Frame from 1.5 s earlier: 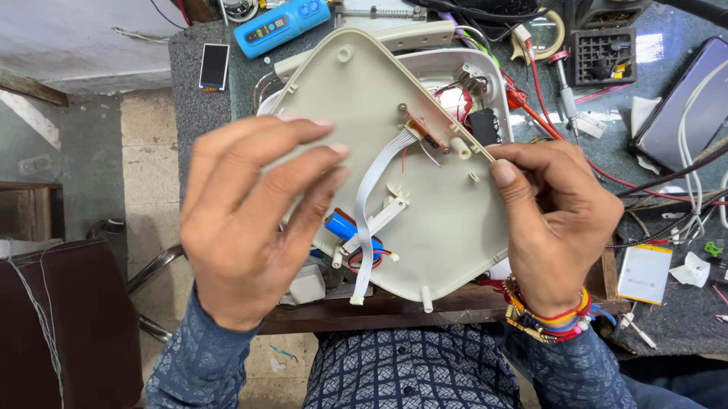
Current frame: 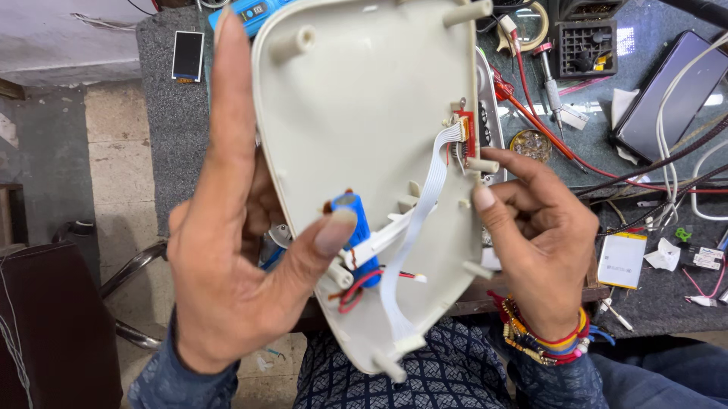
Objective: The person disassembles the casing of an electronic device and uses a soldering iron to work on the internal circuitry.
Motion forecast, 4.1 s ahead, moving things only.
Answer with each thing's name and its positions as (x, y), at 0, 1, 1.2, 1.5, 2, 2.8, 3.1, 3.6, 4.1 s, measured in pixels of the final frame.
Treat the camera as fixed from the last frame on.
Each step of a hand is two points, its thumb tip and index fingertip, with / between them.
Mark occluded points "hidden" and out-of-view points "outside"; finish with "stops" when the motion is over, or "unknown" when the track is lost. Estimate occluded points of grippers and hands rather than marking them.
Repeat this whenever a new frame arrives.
beige plastic casing cover with blue battery and ribbon cable: (370, 182) (403, 145) (405, 172) (403, 201) (394, 216) (351, 117) (355, 118) (366, 115) (364, 113)
left hand: (348, 213)/(223, 53) (231, 162)/(195, 153) (243, 159)/(226, 158) (246, 169)/(238, 157) (251, 180)/(234, 159) (249, 90)/(206, 38) (242, 94)/(221, 44) (240, 97)/(232, 40) (237, 95)/(230, 39)
right hand: (480, 197)/(491, 156) (475, 218)/(484, 203) (449, 231)/(448, 198) (436, 246)/(433, 237) (443, 266)/(432, 249) (460, 137)/(459, 105) (447, 170)/(481, 119) (459, 160)/(481, 119) (454, 155)/(478, 121)

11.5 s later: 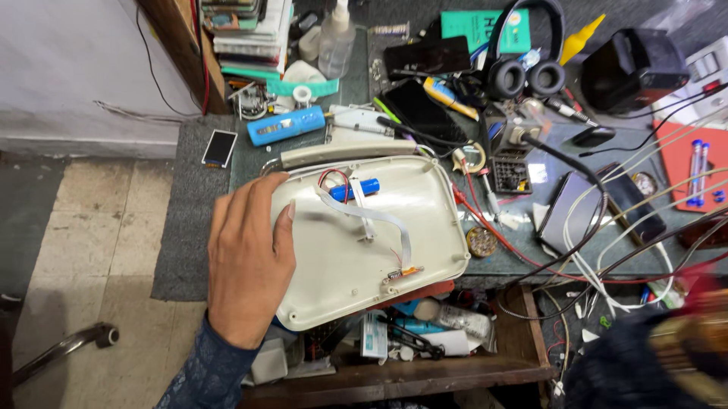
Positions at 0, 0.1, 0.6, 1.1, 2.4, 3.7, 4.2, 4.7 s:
left hand: (288, 209)/(280, 174) (285, 215)/(278, 180) (359, 282)/(358, 261) (361, 291)/(365, 269) (381, 302)/(389, 286) (352, 266)/(349, 250) (290, 226)/(264, 187) (266, 212)/(252, 200)
right hand: (608, 159)/(590, 115) (520, 199)/(497, 164) (428, 256)/(387, 239) (423, 262)/(406, 250) (434, 294)/(431, 278) (437, 273)/(435, 259) (459, 243)/(477, 216) (448, 256)/(457, 222)

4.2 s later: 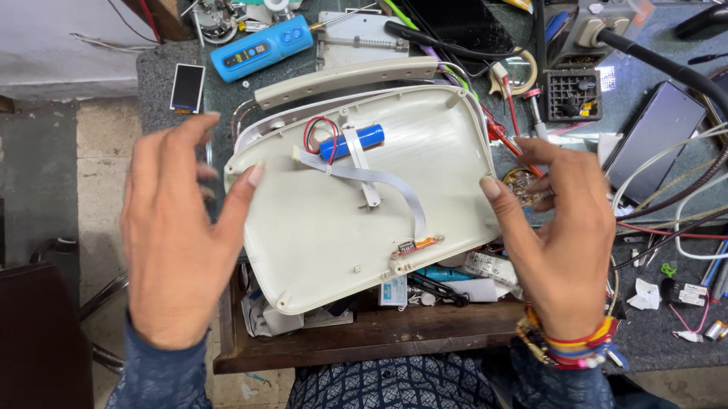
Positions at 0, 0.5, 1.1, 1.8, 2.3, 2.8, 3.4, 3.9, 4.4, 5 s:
beige plastic casing cover with blue battery and ribbon cable: (364, 195) (350, 190) (332, 87) (333, 101) (334, 109) (324, 124) (337, 123) (349, 128) stops
left hand: (258, 174)/(214, 124) (221, 157)/(204, 143) (192, 47)/(181, 37) (205, 67)/(222, 58) (211, 75)/(225, 65) (203, 96)/(185, 76) (333, 158)/(336, 138) (340, 146)/(335, 133) (354, 140)/(342, 130) (351, 142)/(337, 127)
right hand: (486, 181)/(514, 143) (471, 200)/(485, 152) (460, 92)/(442, 66) (438, 157)/(429, 115) (435, 164)/(426, 129) (444, 164)/(423, 156) (438, 164)/(425, 158) (440, 173)/(424, 164) (437, 178)/(419, 166) (431, 179)/(421, 166)

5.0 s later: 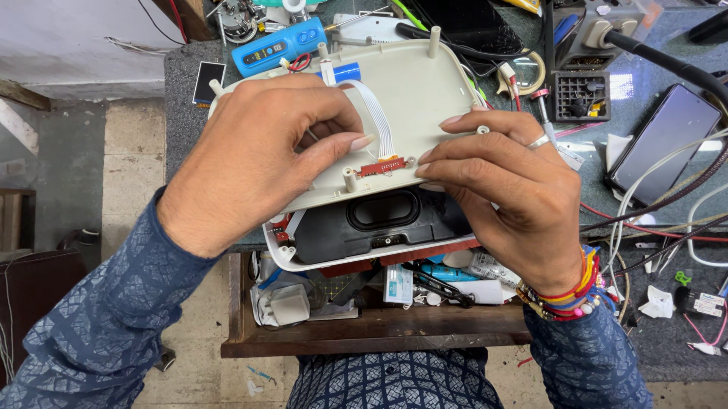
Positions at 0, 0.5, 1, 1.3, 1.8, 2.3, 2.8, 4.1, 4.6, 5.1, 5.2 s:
beige plastic casing cover with blue battery and ribbon cable: (355, 131) (352, 129) (335, 129) (387, 120) (382, 118) (313, 237) (306, 246) (293, 267) (279, 259) (304, 116) (306, 117)
left hand: (360, 143)/(347, 129) (345, 142)/(337, 128) (282, 212)/(288, 217) (308, 233)/(342, 210) (304, 206)/(322, 183) (295, 215)/(295, 189) (280, 219)/(292, 191) (259, 210)/(274, 186) (323, 190)/(291, 170) (280, 176)/(280, 165) (283, 178)/(283, 164)
right hand: (436, 181)/(426, 168) (422, 187)/(420, 171) (418, 192)/(412, 188) (413, 248)/(406, 251) (418, 265)/(406, 255) (425, 255)/(417, 247) (436, 274)/(442, 255) (415, 329)/(400, 302) (387, 295)/(390, 274) (520, 258)/(556, 260) (599, 267)/(623, 278)

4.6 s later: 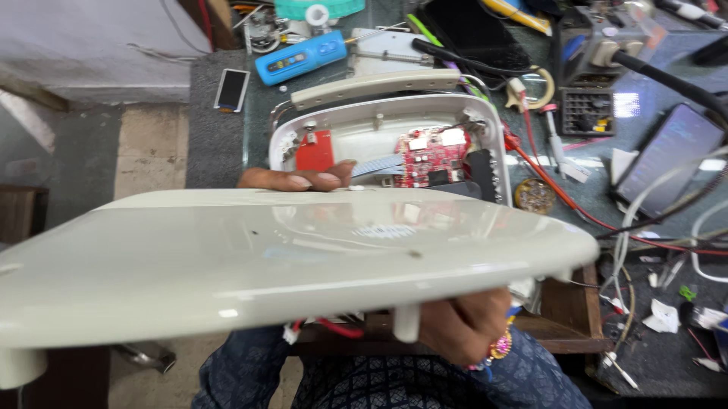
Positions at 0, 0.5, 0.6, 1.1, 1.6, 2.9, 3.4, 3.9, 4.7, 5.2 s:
beige plastic casing cover with blue battery and ribbon cable: (296, 264) (320, 127) (321, 128) (319, 117) (319, 117) (313, 115) (296, 105) (308, 112) (335, 119) (331, 121)
dark purple smartphone: (667, 161) (667, 161) (667, 161) (667, 161) (667, 161) (693, 152) (679, 147) (618, 148) stops
left hand: (338, 198)/(307, 178) (297, 184)/(297, 173) (299, 186)/(300, 172) (300, 186)/(305, 173) (301, 188)/(304, 172) (302, 200)/(295, 209) (296, 199)/(297, 193) (285, 199)/(292, 194) (303, 218)/(313, 211) (307, 220)/(314, 196)
right hand: (399, 299)/(402, 279) (529, 264)/(564, 267) (608, 274)/(631, 285) outside outside (666, 183)/outside (651, 170)/outside (593, 215)/(619, 204) (362, 237)/(372, 198) (364, 235)/(341, 201)

